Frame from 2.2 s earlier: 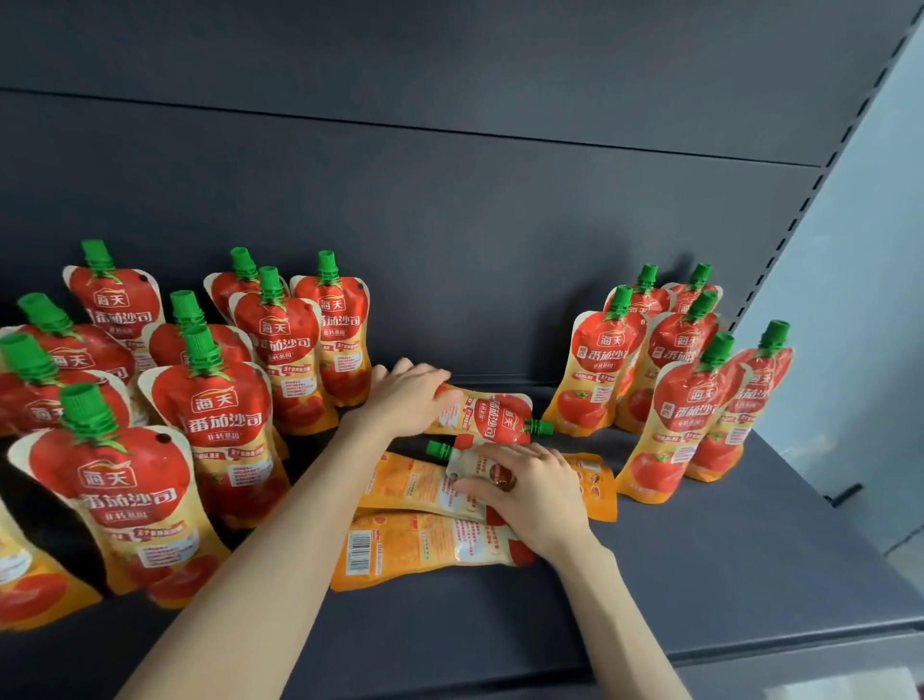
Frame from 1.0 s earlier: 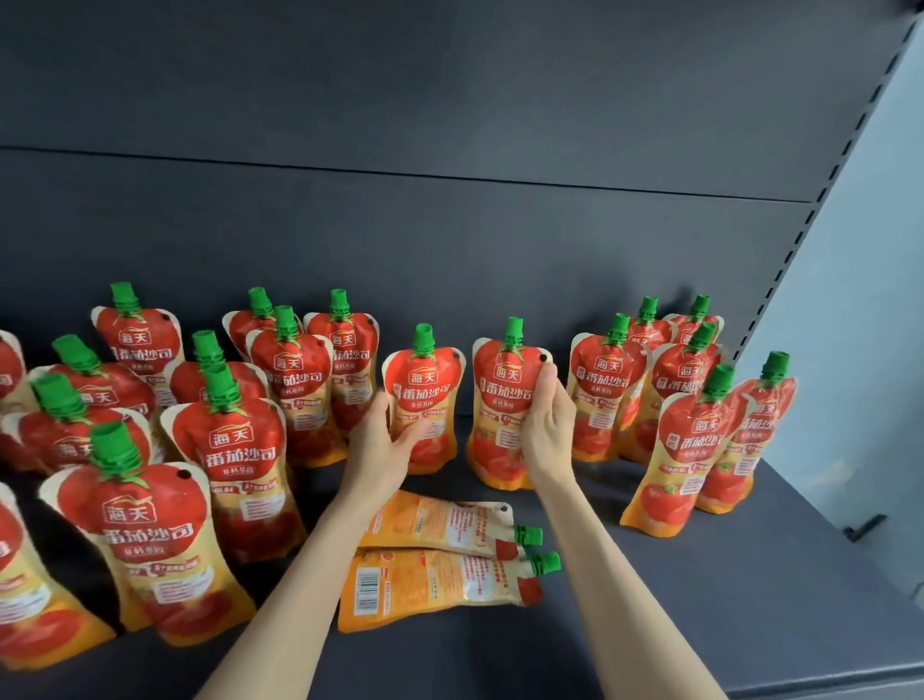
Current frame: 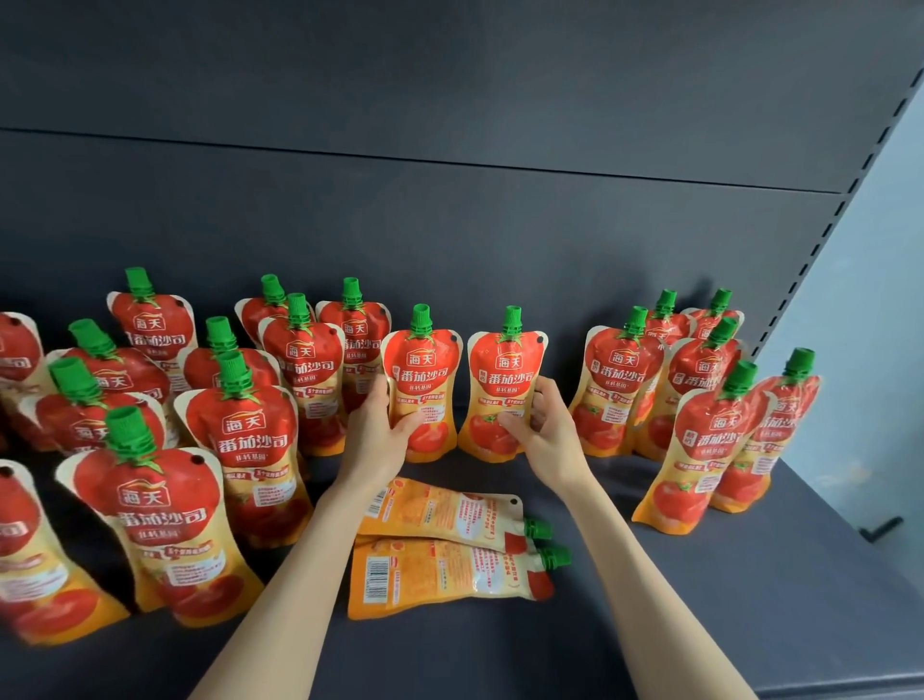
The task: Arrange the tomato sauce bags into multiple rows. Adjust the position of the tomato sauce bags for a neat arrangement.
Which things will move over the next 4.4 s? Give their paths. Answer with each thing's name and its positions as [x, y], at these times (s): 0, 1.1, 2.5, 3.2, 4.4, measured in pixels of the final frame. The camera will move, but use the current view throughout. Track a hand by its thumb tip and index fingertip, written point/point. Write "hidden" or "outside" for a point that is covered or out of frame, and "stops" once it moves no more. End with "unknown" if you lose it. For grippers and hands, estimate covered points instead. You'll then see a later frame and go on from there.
red tomato sauce pouch: [422, 390] [420, 354] stops
red tomato sauce pouch: [502, 393] [504, 353] stops
red tomato sauce pouch: [445, 515] [456, 544] [424, 457] [429, 444] [442, 431]
red tomato sauce pouch: [450, 574] [472, 588] [521, 459] [529, 446] [527, 463]
left hand: [425, 406]/[398, 367] [483, 581]/[460, 504] [415, 453]/[422, 436] [443, 488]/[409, 439] [634, 337]/[632, 329]
right hand: [500, 411]/[512, 385] [515, 609]/[508, 526] [515, 442]/[534, 428] [515, 490]/[539, 448] [731, 369]/[729, 362]

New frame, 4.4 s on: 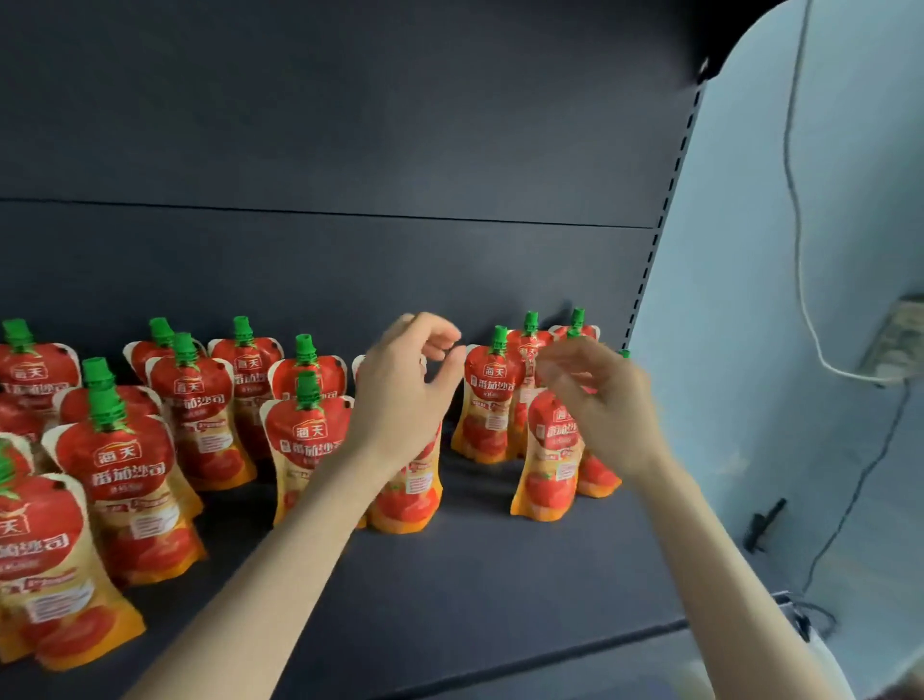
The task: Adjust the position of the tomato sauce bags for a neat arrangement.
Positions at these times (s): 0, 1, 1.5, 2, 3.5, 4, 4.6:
left hand: [458, 344]/[458, 338] [511, 332]/[504, 324] [514, 334]/[502, 311] [426, 388]/[419, 375] outside outside outside
right hand: [539, 364]/[532, 358] [568, 335]/[554, 332] [572, 331]/[559, 327] [510, 352]/[498, 348] outside outside outside

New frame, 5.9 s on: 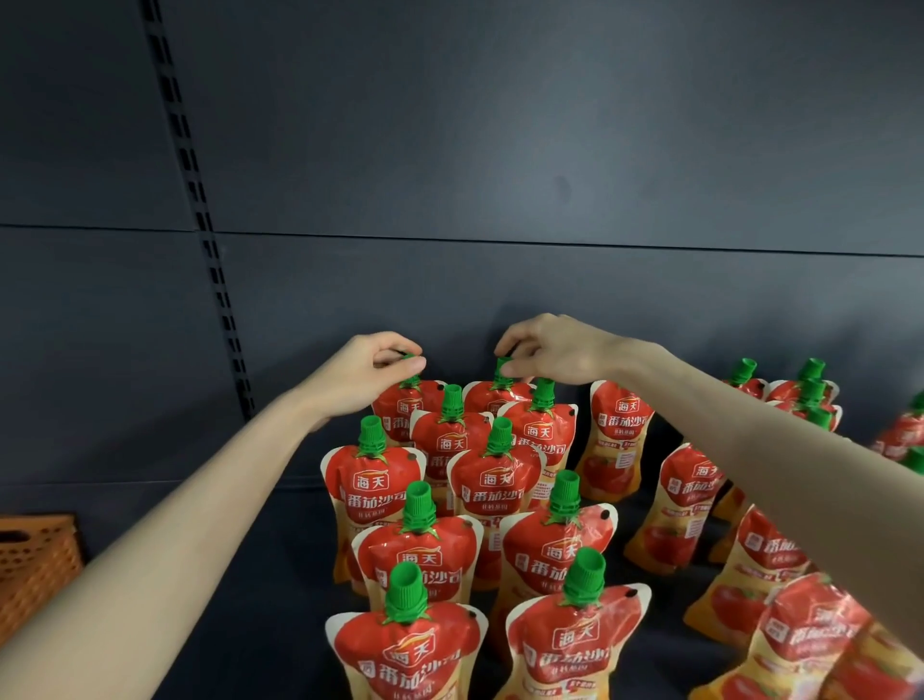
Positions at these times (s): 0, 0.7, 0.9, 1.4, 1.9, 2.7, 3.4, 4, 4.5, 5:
red tomato sauce pouch: [448, 440] [442, 438] [424, 431] [415, 435] [420, 434] stops
red tomato sauce pouch: [541, 433] [532, 432] [518, 425] [505, 424] [507, 426] [507, 424] [497, 424] stops
red tomato sauce pouch: [371, 489] [371, 489] [371, 489] [371, 489] [371, 489] [371, 489] [371, 489] [386, 486] [408, 478] [408, 480]
red tomato sauce pouch: [494, 485] [494, 485] [494, 485] [494, 485] [494, 485] [494, 485] [494, 485] [512, 480] stops
left hand: [424, 361]/[427, 351] [449, 387]/[459, 392] [424, 381]/[431, 386] [417, 384]/[429, 389] [418, 384]/[430, 388] [416, 384]/[430, 388] [395, 368]/[405, 370] [395, 423]/[415, 425] [418, 422]/[435, 423] [416, 426]/[433, 423]
right hand: [498, 367]/[492, 354] [518, 399]/[506, 395] [506, 395]/[494, 394] [495, 398]/[485, 397] [497, 398]/[489, 400] [498, 396]/[486, 395] [501, 375]/[499, 372] [501, 426]/[490, 427] [502, 424]/[489, 422] [502, 423]/[488, 420]

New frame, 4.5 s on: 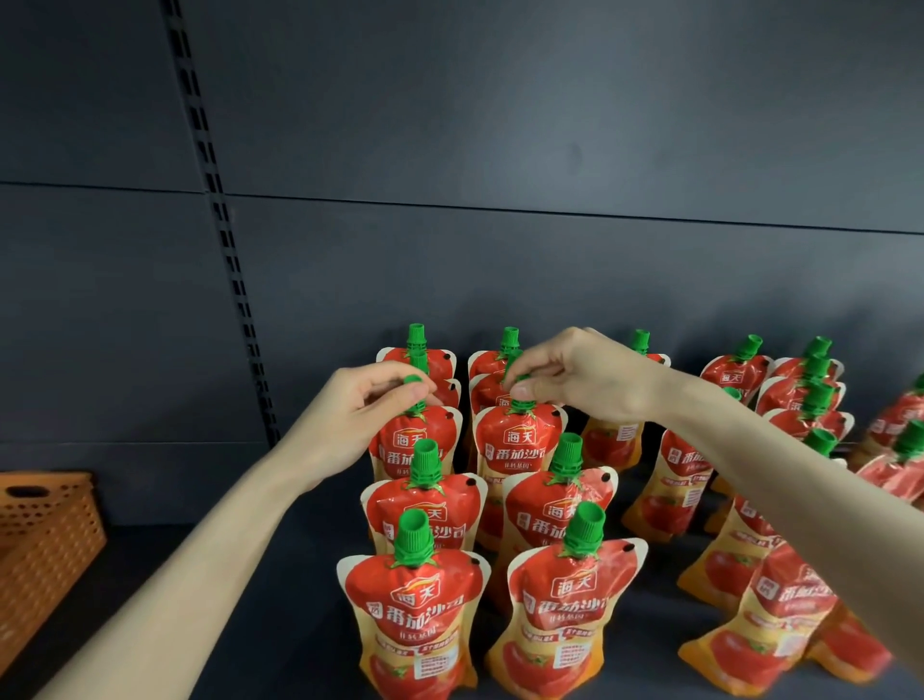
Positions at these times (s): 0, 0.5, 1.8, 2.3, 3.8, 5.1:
red tomato sauce pouch: [557, 502] [557, 502] [559, 501] [540, 495] [550, 497] [550, 497]
red tomato sauce pouch: [414, 613] [414, 613] [414, 613] [414, 613] [395, 590] [400, 583]
red tomato sauce pouch: [564, 611] [564, 611] [564, 611] [564, 611] [539, 598] [540, 604]
left hand: [425, 385]/[441, 387] [423, 389]/[439, 387] [436, 449]/[456, 441] [413, 433]/[440, 429] [422, 681]/[391, 599] [418, 681]/[386, 607]
right hand: [507, 389]/[494, 388] [507, 389]/[493, 386] [563, 466]/[535, 431] [538, 448]/[514, 422] [517, 678]/[541, 598] [522, 680]/[542, 615]

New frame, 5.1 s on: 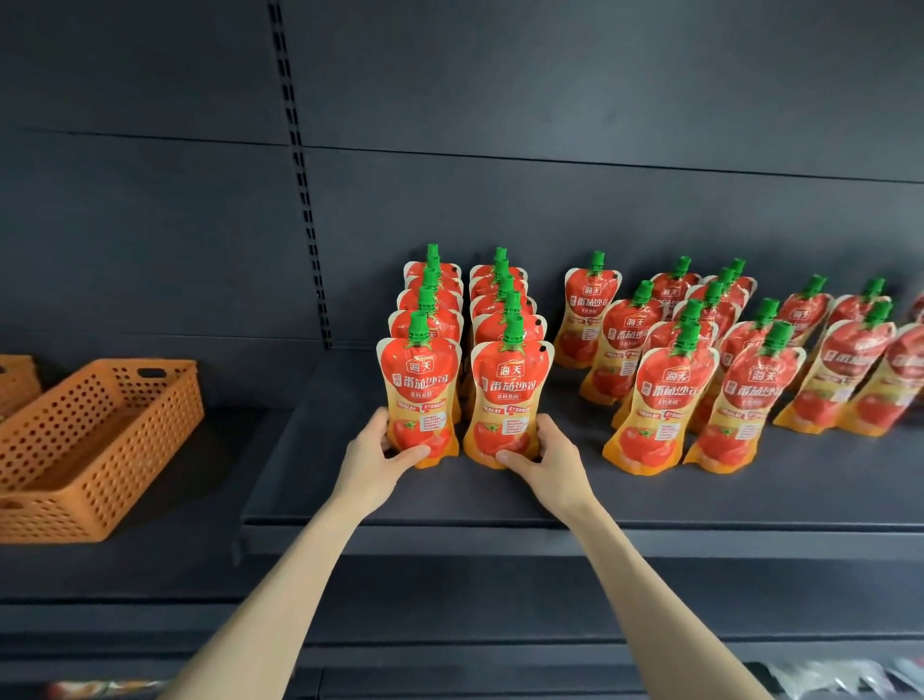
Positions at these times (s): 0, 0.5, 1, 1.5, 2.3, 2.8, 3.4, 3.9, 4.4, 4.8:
red tomato sauce pouch: [420, 397] [421, 395] [495, 376] stops
red tomato sauce pouch: [586, 315] [586, 315] [586, 315] [578, 312] [560, 323] [542, 329] [548, 326] [552, 324] stops
red tomato sauce pouch: [671, 292] [671, 292] [671, 292] [673, 292] [650, 307] [621, 306] [620, 302] [623, 299] [627, 297] [629, 295]
left hand: [431, 443]/[411, 409] [430, 445]/[398, 409] [532, 390]/[534, 383] [634, 252]/[626, 239] [605, 270]/[601, 262] [578, 271]/[577, 268] stops
right hand: [495, 448]/[511, 420] [498, 452]/[521, 419] [623, 381]/[613, 370] [714, 247]/[703, 246] [668, 270]/[656, 263] [634, 270]/[623, 265] stops

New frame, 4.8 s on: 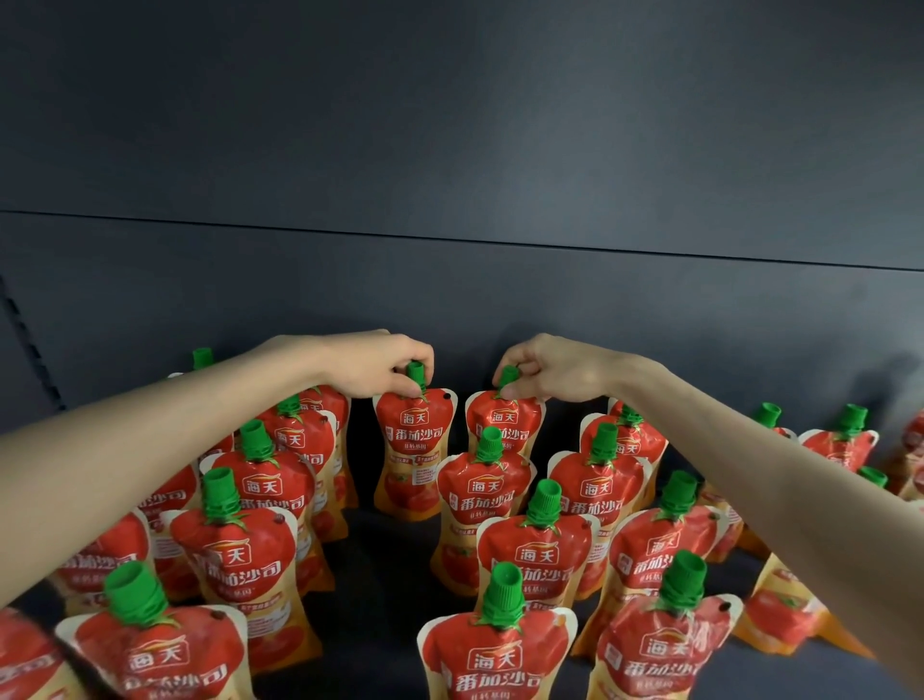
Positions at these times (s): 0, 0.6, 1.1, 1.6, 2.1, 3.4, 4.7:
red tomato sauce pouch: [414, 446] [413, 447] [410, 447] [429, 420] stops
red tomato sauce pouch: [479, 499] [479, 499] [479, 499] [479, 490] [411, 498] [408, 484] [410, 535]
red tomato sauce pouch: [596, 489] [596, 489] [596, 489] [598, 496] [521, 473] [504, 470] [532, 474]
left hand: [426, 390]/[429, 387] [423, 389]/[428, 388] [428, 384]/[434, 364] [513, 455]/[517, 436] [433, 432]/[439, 428] [419, 416]/[430, 411] [529, 487]/[518, 496]
right hand: [500, 390]/[493, 384] [500, 391]/[495, 385] [512, 382]/[506, 362] [597, 455]/[581, 429] [519, 426]/[507, 414] [503, 412]/[493, 404] [620, 481]/[599, 474]

